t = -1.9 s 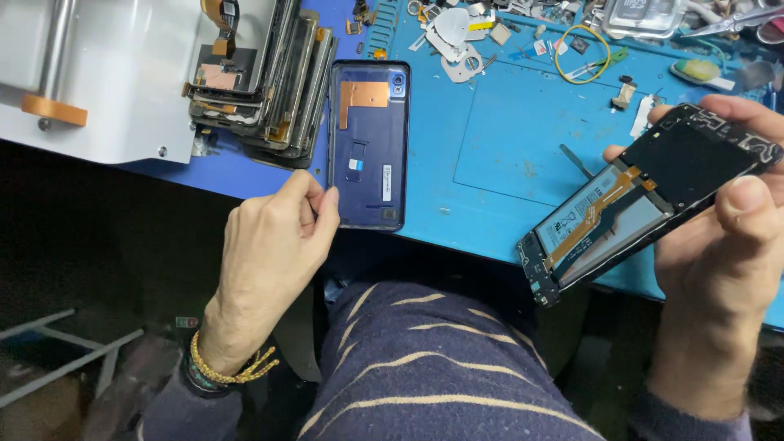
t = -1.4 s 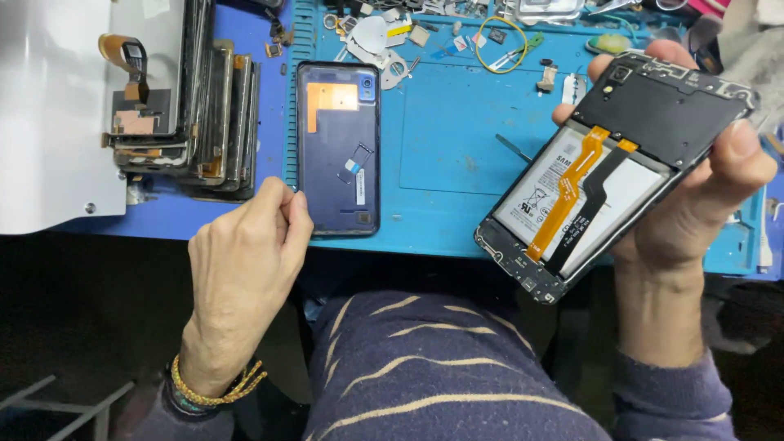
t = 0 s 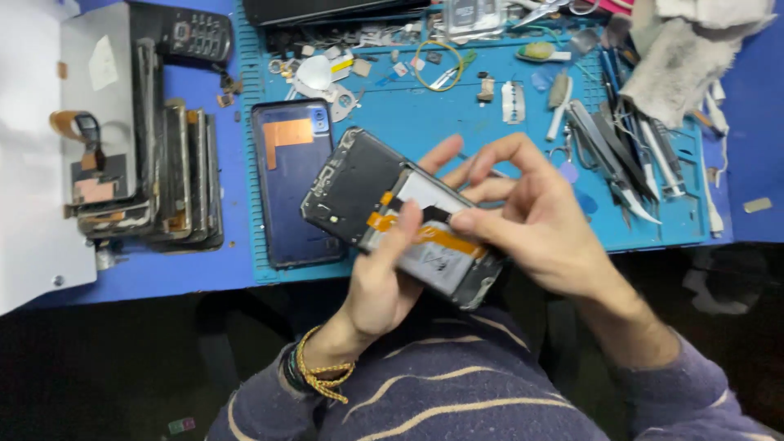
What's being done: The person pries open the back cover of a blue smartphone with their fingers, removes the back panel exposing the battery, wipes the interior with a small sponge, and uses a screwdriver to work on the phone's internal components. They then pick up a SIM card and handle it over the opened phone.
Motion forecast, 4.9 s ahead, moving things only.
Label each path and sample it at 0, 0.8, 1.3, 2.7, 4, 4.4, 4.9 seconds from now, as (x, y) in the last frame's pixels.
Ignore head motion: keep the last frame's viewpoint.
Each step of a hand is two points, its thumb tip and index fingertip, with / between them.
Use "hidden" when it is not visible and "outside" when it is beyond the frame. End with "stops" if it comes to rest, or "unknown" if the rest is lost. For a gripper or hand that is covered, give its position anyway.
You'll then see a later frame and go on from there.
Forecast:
opened smartphone with exposed battery: (404, 220) (426, 220) (425, 213) (441, 245) (427, 243) (425, 237) (420, 225)
cut-off toothbrush with yellow-green bristles: (543, 53) (541, 59) (459, 197) (502, 65) (543, 71) (487, 163) (460, 284)
left hand: (419, 210)/(447, 156) (352, 165)/(486, 172) (357, 193)/(462, 152) (365, 196)/(484, 213) (423, 187)/(448, 176) (423, 179)/(450, 169) (410, 167)/(438, 158)
right hand: (465, 214)/(474, 172) (558, 70)/(559, 59) (488, 184)/(484, 155) (496, 122)/(487, 120) (554, 107)/(543, 113) (506, 124)/(501, 133) (472, 216)/(470, 219)

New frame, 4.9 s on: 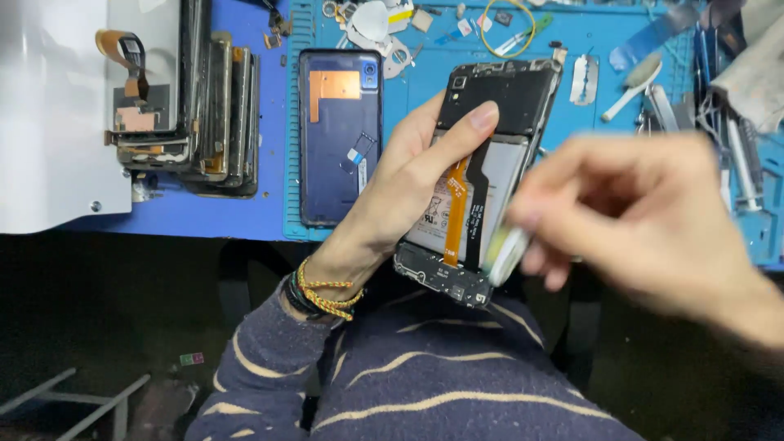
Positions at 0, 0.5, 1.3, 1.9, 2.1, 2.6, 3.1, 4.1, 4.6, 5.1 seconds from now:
opened smartphone with exposed battery: (479, 181) (433, 113) (375, 110) (387, 113) (387, 115) (400, 120) (398, 102) (468, 125) (484, 189) (551, 135)
cut-off toothbrush with yellow-green bristles: (507, 252) (589, 156) (567, 88) (487, 215) (598, 100) (466, 231) (499, 184) (504, 271) outside (680, 92)
left hand: (481, 110)/(511, 106) (408, 52)/(435, 38) (288, 105)/(395, 38) (291, 95)/(400, 41) (281, 78)/(386, 30) (289, 74)/(390, 19) (283, 62)/(389, 12) (487, 62)/(504, 45) (520, 146)/(529, 104) (374, 3)/(511, 42)
right hand: (544, 176)/(538, 180) (570, 174)/(572, 184) (559, 112)/(551, 114) (559, 128)/(557, 125) (609, 95)/(603, 96) (530, 164)/(529, 158) (528, 176)/(522, 170) (545, 243)/(536, 232) outside (695, 111)/(679, 108)

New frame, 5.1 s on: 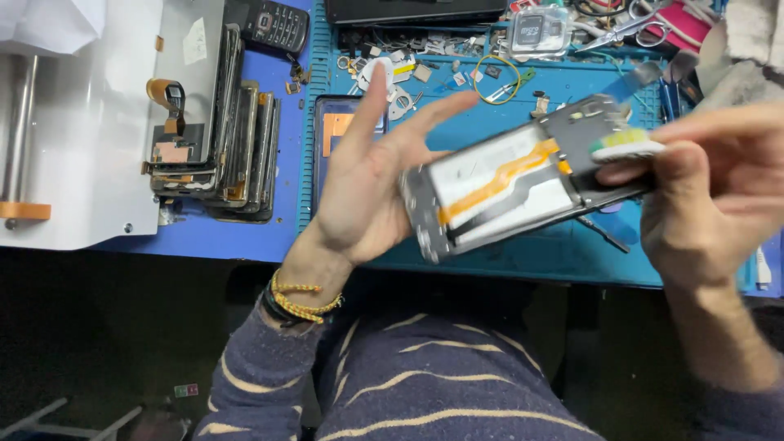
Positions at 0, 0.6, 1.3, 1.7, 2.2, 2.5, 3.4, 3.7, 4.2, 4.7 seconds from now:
opened smartphone with exposed battery: (527, 179) (466, 177) (489, 212) (480, 222) (491, 128) (519, 132) (516, 140) (490, 156) (422, 209) (471, 234)
cut-off toothbrush with yellow-green bristles: (627, 146) (519, 267) (528, 221) (539, 177) (638, 51) (613, 60) (566, 112) (659, 40) (673, 151) (673, 151)
thin metal spudger: (590, 225) (590, 225) (590, 225) (590, 225) (590, 225) (590, 225) (590, 225) (590, 225) (590, 225) (567, 194)
left hand: (379, 77)/(491, 104) (460, 129)/(462, 85) (488, 162)/(492, 106) (491, 170)/(497, 113) (505, 130)/(479, 96) (533, 146)/(516, 100) (520, 157)/(513, 115) (500, 174)/(475, 137) (431, 177)/(413, 117) (521, 247)/(560, 192)
right hand: (639, 161)/(630, 159) (552, 271)/(550, 256) (549, 194)/(542, 187) (571, 146)/(562, 141) (697, 35)/(681, 48) (678, 34)/(657, 51) (600, 108)/(596, 104) (670, 62)/(664, 65) (663, 143)/(685, 127) (573, 211)/(597, 203)

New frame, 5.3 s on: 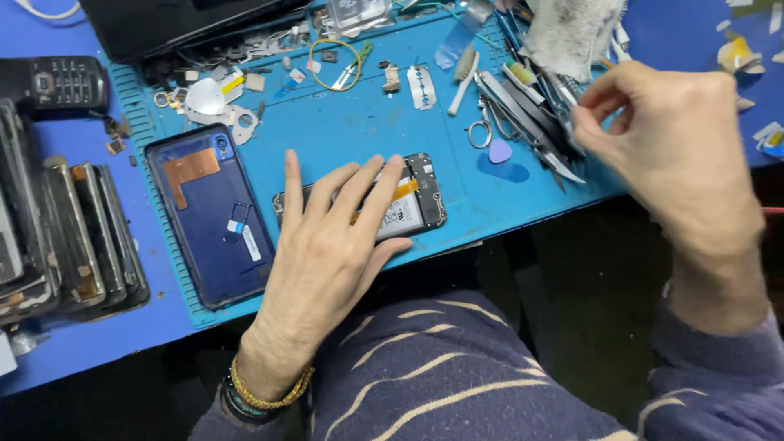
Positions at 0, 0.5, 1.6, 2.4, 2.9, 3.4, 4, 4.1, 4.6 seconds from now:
precision screwdriver: hidden hidden (637, 79) (486, 165) (478, 182) (440, 189) (435, 186) (440, 191) (442, 185)
curved silver tweezers: (524, 126) (525, 115) (464, 154) stops
left hand: (409, 251)/(400, 163) (412, 242)/(393, 179) (402, 249)/(370, 189) (401, 250)/(374, 192) (405, 253)/(373, 194) (433, 221)/(421, 176) (440, 219)/(406, 204) (423, 220)/(389, 203) (394, 217)/(395, 200)
right hand: (583, 100)/(596, 92) (534, 149)/(545, 124) (632, 91)/(631, 83) (465, 176)/(524, 131) (456, 183)/(489, 146) (435, 195)/(457, 159) (446, 176)/(462, 157) (454, 185)/(479, 157) (458, 181)/(462, 169)

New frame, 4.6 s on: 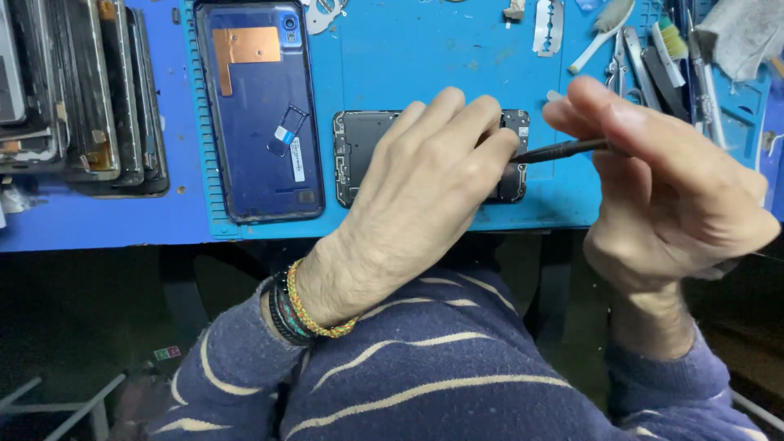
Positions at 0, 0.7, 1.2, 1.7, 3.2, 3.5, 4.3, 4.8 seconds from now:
precision screwdriver: (573, 148) (571, 142) (573, 147) (630, 149) (626, 144) (625, 151) (587, 165) (585, 159)
left hand: (486, 169)/(496, 149) (495, 167)/(498, 143) (490, 164)/(486, 158) (492, 161)/(486, 164) (463, 176)/(463, 136) (466, 183)/(468, 144) (595, 193)/(553, 153) (511, 162)/(516, 147)
right hand: (595, 149)/(617, 137) (598, 135)/(613, 111) (595, 148)/(645, 112) (693, 149)/(712, 110) (655, 138)/(733, 117) (645, 148)/(729, 127) (616, 163)/(669, 150) (617, 141)/(657, 118)

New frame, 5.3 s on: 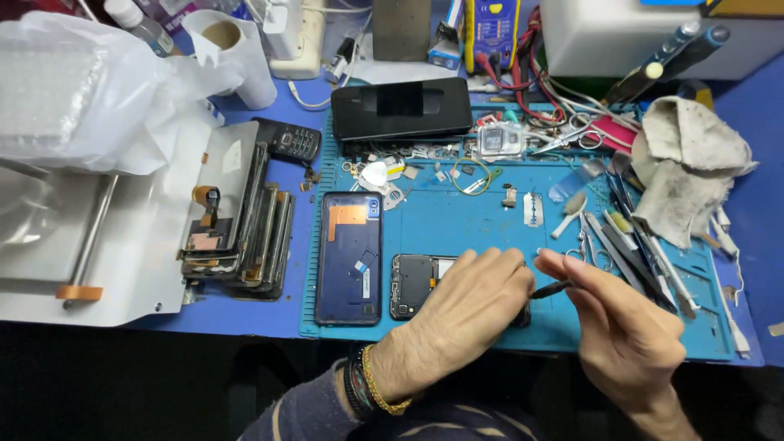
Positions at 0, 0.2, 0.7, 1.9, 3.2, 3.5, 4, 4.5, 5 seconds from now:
precision screwdriver: (554, 288) (555, 289) (554, 280) (614, 283) (589, 294) (586, 299) (548, 316) (547, 313) (565, 314)
left hand: (522, 303)/(522, 291) (516, 300)/(517, 289) (514, 299)/(518, 289) (513, 295)/(507, 293) (499, 329)/(490, 269) (498, 331)/(488, 270) (539, 332)/(543, 300) (524, 325)/(524, 297) (513, 317)/(509, 313)
right hand: (565, 281)/(579, 256) (567, 277)/(590, 254) (561, 279)/(572, 242) (625, 275)/(684, 252) (598, 290)/(656, 279) (593, 294)/(641, 280) (547, 329)/(577, 315) (570, 315)/(585, 315) (588, 305)/(598, 296)

